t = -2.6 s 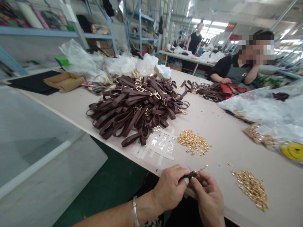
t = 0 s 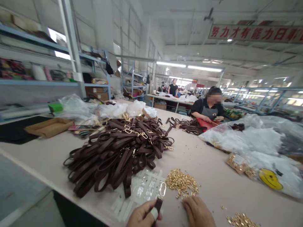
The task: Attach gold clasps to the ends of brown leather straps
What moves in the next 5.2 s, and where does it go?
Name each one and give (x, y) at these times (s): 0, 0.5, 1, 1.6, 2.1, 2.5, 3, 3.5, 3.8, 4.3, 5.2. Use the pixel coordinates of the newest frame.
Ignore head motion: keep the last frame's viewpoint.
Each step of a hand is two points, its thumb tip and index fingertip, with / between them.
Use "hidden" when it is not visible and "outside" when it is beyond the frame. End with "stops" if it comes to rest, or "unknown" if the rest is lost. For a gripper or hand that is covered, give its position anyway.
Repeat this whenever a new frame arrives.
brown leather strap with gold clasp: (155, 199) (151, 219) (151, 218) (157, 218) outside outside outside outside (178, 224) (179, 225) (177, 226)
right hand: (187, 201)/(183, 202) (190, 201)/(187, 198) (181, 199)/(179, 198) (179, 208)/(180, 210) outside/(181, 226) outside outside outside (224, 207)/(222, 203) (225, 202)/(222, 197) outside/(192, 223)

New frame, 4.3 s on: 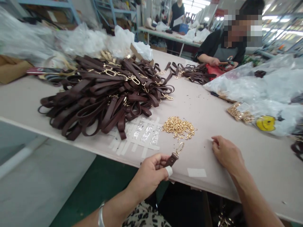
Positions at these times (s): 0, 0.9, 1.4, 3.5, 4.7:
brown leather strap with gold clasp: hidden hidden hidden (132, 106) (141, 160)
left hand: (176, 170)/(176, 161) (170, 171)/(173, 163) (168, 170)/(173, 163) (135, 109)/(135, 107) (149, 149)/(155, 143)
right hand: (215, 143)/(212, 139) (179, 163)/(184, 159) (173, 165)/(175, 161) (227, 165)/(223, 158) (180, 156)/(178, 153)

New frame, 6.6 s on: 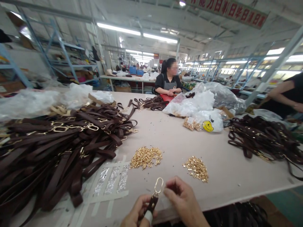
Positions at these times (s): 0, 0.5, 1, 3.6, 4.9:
brown leather strap with gold clasp: hidden hidden hidden (87, 162) (104, 188)
right hand: (167, 187)/(168, 188) (186, 163)/(180, 162) (178, 167)/(176, 164) (189, 178)/(185, 171) (158, 178)/(154, 175)

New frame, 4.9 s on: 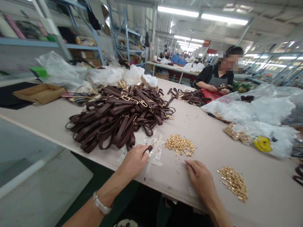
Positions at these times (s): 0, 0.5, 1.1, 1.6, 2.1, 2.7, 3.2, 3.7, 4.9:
brown leather strap with gold clasp: (148, 150) (157, 167) (170, 171) (177, 182) (177, 183) (186, 186) (190, 176) (193, 167) (180, 177)
left hand: (146, 153)/(151, 151) (162, 173)/(164, 165) (171, 185)/(174, 172) (179, 193)/(187, 179) (181, 195)/(187, 183) (180, 194)/(189, 184) unknown
right hand: (189, 165)/(185, 162) (191, 169)/(186, 170) (191, 178)/(188, 174) (181, 186)/(179, 183) (181, 189)/(179, 187) (188, 190)/(194, 191) (224, 169)/(219, 169) (223, 170)/(217, 168) (186, 178)/(189, 169)

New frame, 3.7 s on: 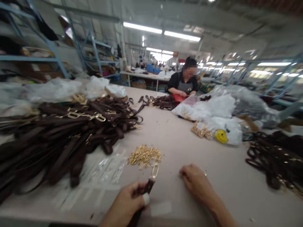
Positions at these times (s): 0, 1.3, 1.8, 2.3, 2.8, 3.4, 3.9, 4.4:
brown leather strap with gold clasp: (147, 189) (127, 210) (148, 214) (167, 218) (235, 164) stops
brown leather strap with gold clasp: hidden hidden hidden hidden (70, 167) (55, 181) outside (108, 215)
left hand: (152, 199)/(153, 191) (132, 218)/(138, 213) unknown
right hand: (187, 178)/(181, 177) (132, 209)/(146, 191) unknown

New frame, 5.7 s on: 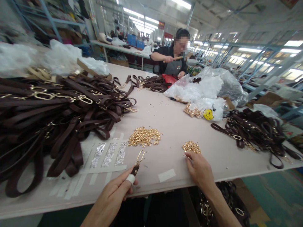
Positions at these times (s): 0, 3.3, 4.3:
brown leather strap with gold clasp: hidden (69, 163) (75, 183)
left hand: (132, 176)/(138, 177) (68, 155)/(67, 150) (92, 172)/(92, 169)
right hand: (187, 159)/(185, 155) (179, 163)/(177, 158) (150, 159)/(149, 154)

